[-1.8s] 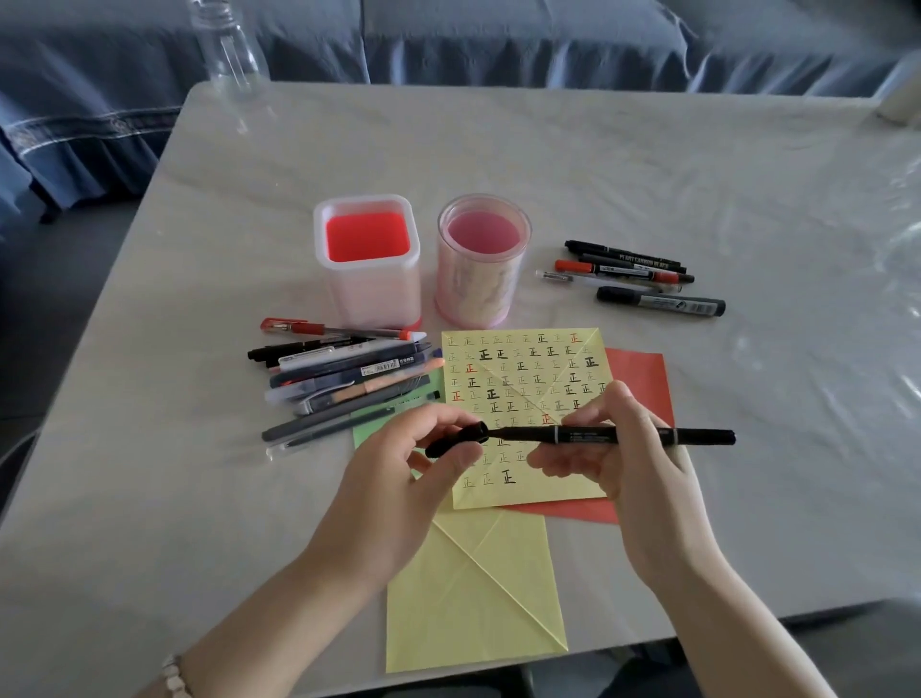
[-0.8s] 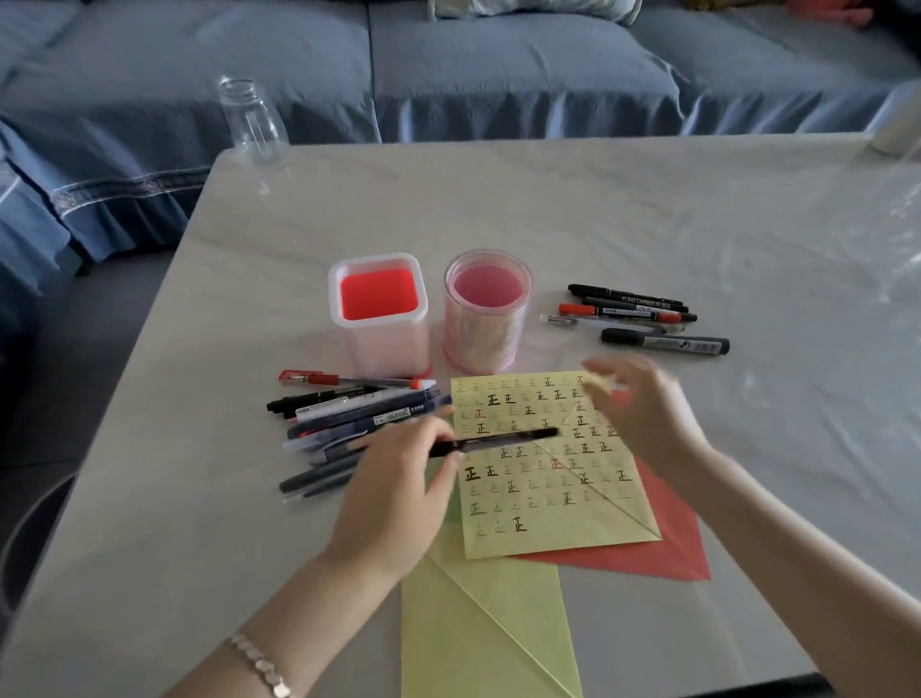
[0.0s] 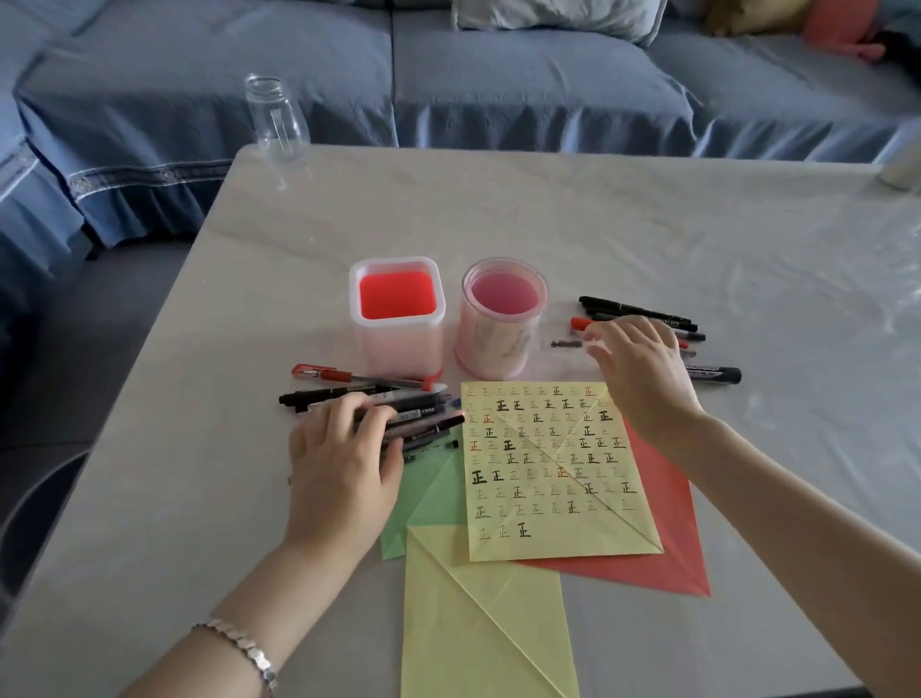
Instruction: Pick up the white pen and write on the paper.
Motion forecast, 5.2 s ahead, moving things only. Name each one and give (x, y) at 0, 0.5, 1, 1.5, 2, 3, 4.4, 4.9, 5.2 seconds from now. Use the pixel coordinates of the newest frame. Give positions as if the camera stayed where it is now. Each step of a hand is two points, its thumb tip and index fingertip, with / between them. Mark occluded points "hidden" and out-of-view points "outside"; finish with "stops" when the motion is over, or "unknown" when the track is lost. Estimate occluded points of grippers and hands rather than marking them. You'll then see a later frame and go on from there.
slim black double-ended marker: (397, 429) (378, 458) stops
white pen with black end: (584, 344) (605, 437) (657, 491) (678, 498) (675, 507) (622, 527) (613, 541) (615, 566) (643, 570)
clear cap of white pen: (566, 344) hidden hidden hidden hidden (413, 485) stops
left hand: (388, 441)/(384, 424) (533, 448)/(530, 440) (570, 491)/(552, 515) (550, 490)/(551, 518) (396, 490)/(419, 455) (526, 584)/(547, 553) (525, 586)/(546, 553) (521, 586)/(543, 564) (524, 588)/(545, 570)
right hand: (589, 345)/(585, 335) (536, 443)/(527, 434) (563, 428)/(570, 491) (591, 434)/(606, 493) (634, 457)/(618, 493) (574, 481)/(596, 538) (573, 496)/(599, 543) (563, 534)/(553, 545) (597, 540)/(587, 555)

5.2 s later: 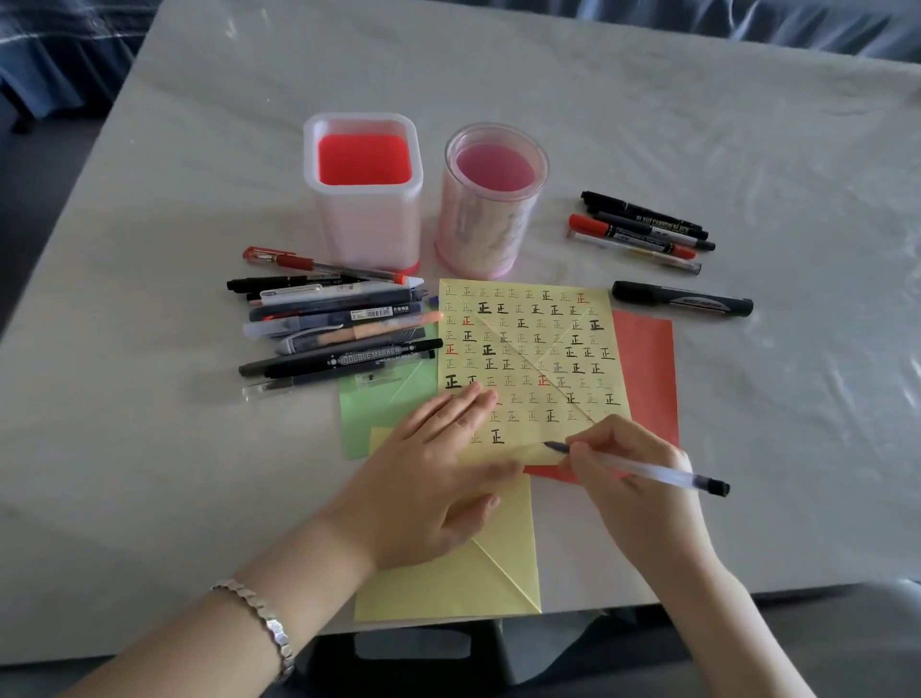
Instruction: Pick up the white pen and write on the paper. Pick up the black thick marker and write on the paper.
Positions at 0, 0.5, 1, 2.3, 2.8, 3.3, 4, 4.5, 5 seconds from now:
white pen with black end: (638, 468) (694, 461) (614, 406) (632, 344) (670, 374) (436, 302) hidden hidden hidden
clear cap of white pen: (380, 383) (380, 383) hidden (433, 338) (518, 366) (312, 298) hidden hidden hidden
left hand: (495, 491)/(517, 475) (494, 489)/(518, 471) (386, 375)/(384, 364) (489, 349)/(491, 342) (539, 381)/(548, 376) (340, 302)/(322, 283) outside (364, 352)/(375, 305) (483, 432)/(462, 383)
right hand: (576, 447)/(564, 460) (624, 443)/(617, 463) (538, 391)/(536, 396) (622, 291)/(544, 341) (659, 293)/(560, 354) (407, 265)/(380, 310) (178, 339)/(159, 347) (441, 341)/(427, 344) (686, 317)/(668, 269)

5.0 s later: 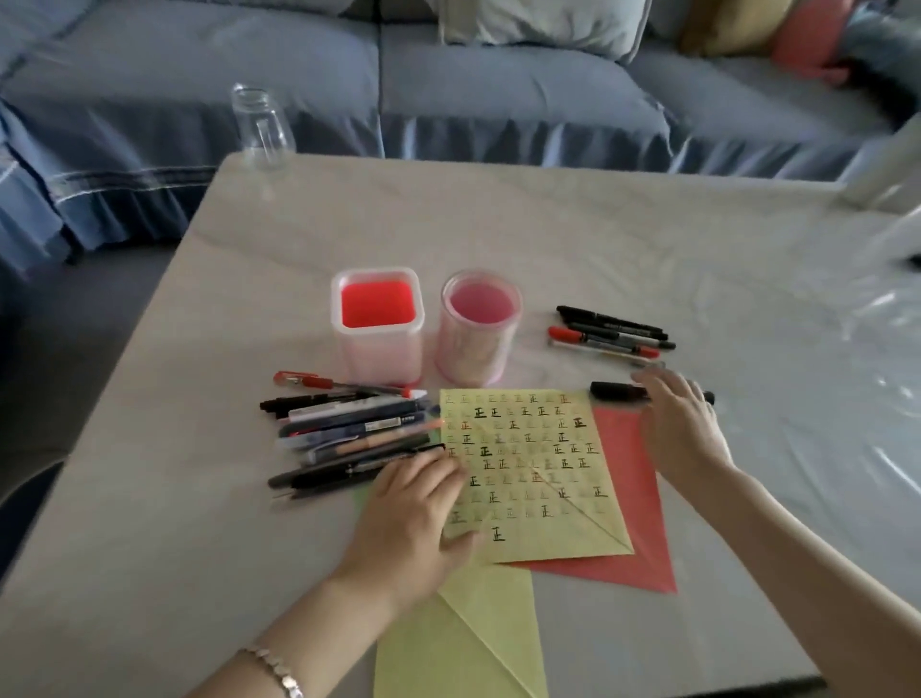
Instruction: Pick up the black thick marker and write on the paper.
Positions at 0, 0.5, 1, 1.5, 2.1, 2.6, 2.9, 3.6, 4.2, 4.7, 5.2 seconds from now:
thick black whiteboard marker: (648, 393) (596, 403) (580, 436) (595, 471) (648, 478) (626, 507) (612, 515) (587, 526) stops
thick black marker cap with clip: (612, 390) (542, 401) (514, 465) (530, 498) (439, 487) (383, 480) stops
left hand: (485, 531)/(465, 483) (516, 509)/(497, 418) (549, 465)/(546, 467) (565, 494)/(566, 475) (386, 520)/(397, 491) (492, 594)/(506, 564) (487, 588)/(506, 564) (494, 584)/(509, 560) stops
right hand: (657, 412)/(636, 370) (584, 410)/(575, 390) (562, 414)/(560, 408) (542, 478)/(583, 492) (609, 448)/(643, 487) (576, 464)/(566, 481) (549, 480)/(562, 522) (539, 499)/(549, 536) (543, 501)/(556, 541) (544, 503)/(556, 540) (535, 507)/(548, 544)

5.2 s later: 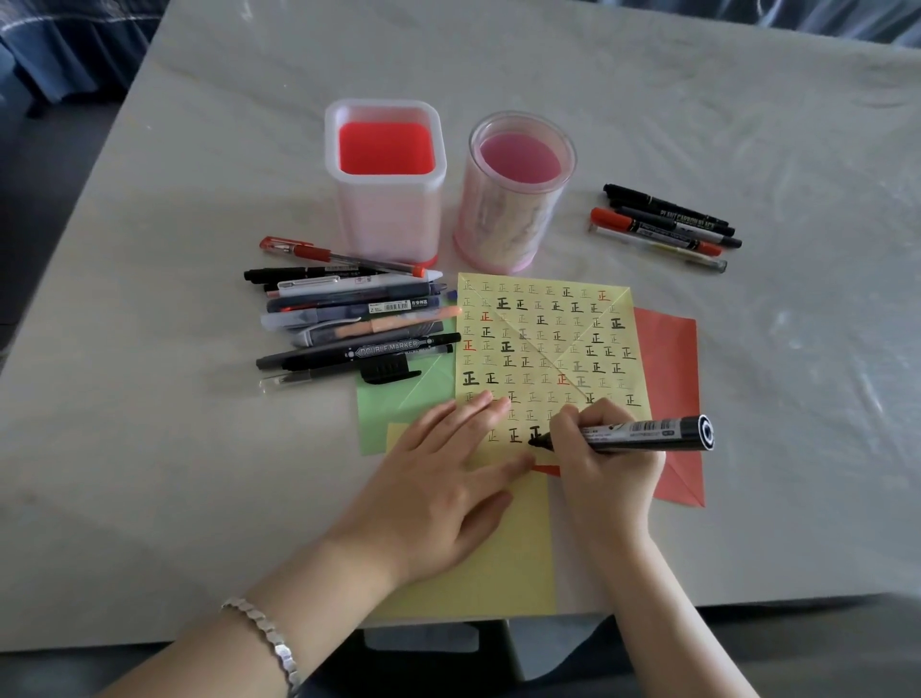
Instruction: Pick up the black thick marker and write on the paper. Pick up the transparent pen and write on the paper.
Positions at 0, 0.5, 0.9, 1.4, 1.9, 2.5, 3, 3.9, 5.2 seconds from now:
thick black whiteboard marker: (625, 436) (654, 440) (681, 413) (689, 398) (688, 405) (690, 365) (421, 320) (375, 326) (375, 326)
thick black marker cap with clip: (389, 370) (389, 370) (402, 373) (442, 383) (507, 408) (560, 393) (447, 367) (316, 336) (316, 336)
thin transparent pen: (659, 248) (659, 248) (659, 248) (659, 248) (659, 248) (659, 248) (659, 248) (654, 245) (678, 403)
left hand: (508, 485)/(525, 460) (508, 488)/(528, 461) (407, 384)/(404, 354) (480, 397)/(470, 370) (561, 437)/(550, 384) (589, 396)/(572, 433) (393, 337)/(407, 304) (545, 318)/(529, 268) (430, 410)/(464, 378)
right hand: (561, 410)/(572, 449) (591, 404)/(596, 442) (613, 368)/(620, 407) (646, 338)/(612, 369) (635, 346)/(596, 398) (628, 336)/(610, 383) (551, 348)/(560, 338) (644, 242)/(639, 237) (627, 355)/(594, 374)

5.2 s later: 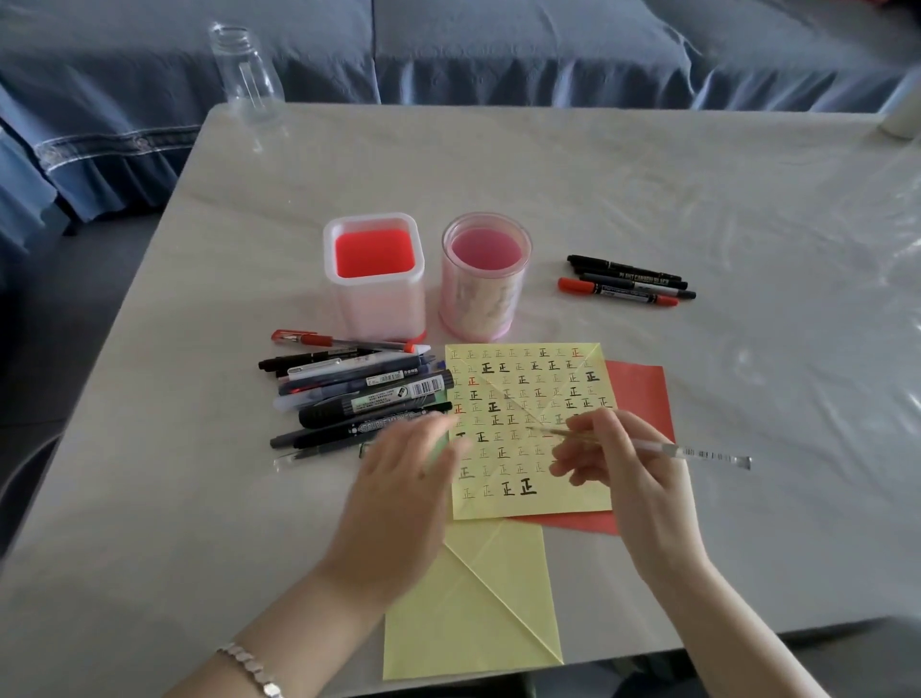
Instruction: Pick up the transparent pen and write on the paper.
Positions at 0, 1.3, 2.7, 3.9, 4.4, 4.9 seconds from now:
thin transparent pen: (640, 446) (636, 484) (662, 513) (622, 492) (598, 460) (596, 455)
clear cap of transparent pen: hidden (388, 456) (388, 456) hidden (401, 449) (422, 449)
left hand: (427, 472)/(454, 440) (525, 540)/(539, 510) (520, 540)/(538, 512) (398, 462)/(405, 446) (435, 440)/(442, 423) (459, 447)/(468, 428)
right hand: (591, 408)/(564, 427) (582, 445)/(599, 492) (591, 492)/(591, 504) (534, 472)/(535, 479) (510, 444)/(508, 432) (506, 443)/(502, 424)

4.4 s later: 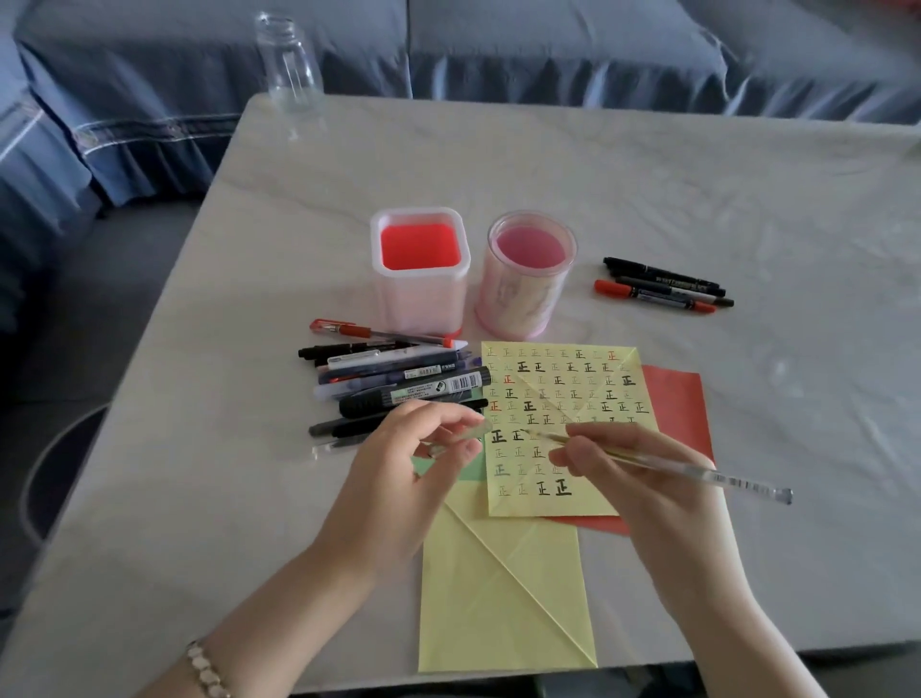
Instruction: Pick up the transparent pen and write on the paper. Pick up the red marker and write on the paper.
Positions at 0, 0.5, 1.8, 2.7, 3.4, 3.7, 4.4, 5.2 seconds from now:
thin transparent pen: (662, 463) (667, 458) (199, 350) hidden hidden hidden hidden hidden
clear cap of transparent pen: (449, 443) (475, 444) hidden hidden hidden hidden hidden hidden
red marker with black barrel: (655, 296) (655, 296) (655, 296) (655, 296) (650, 296) (652, 323) (704, 410) (734, 488)
left hand: (481, 436)/(491, 419) (511, 444)/(522, 426) (129, 377)/(141, 381) (320, 428)/(332, 394) (552, 510)/(522, 465) (556, 506)/(528, 444) (651, 428)/(651, 429) (443, 469)/(464, 450)
right hand: (562, 443)/(562, 432) (564, 442)/(561, 422) (195, 305)/(166, 365) (381, 396)/(380, 410) (689, 314)/(675, 285) (671, 320)/(671, 319) (608, 359)/(653, 416) (678, 438)/(650, 440)

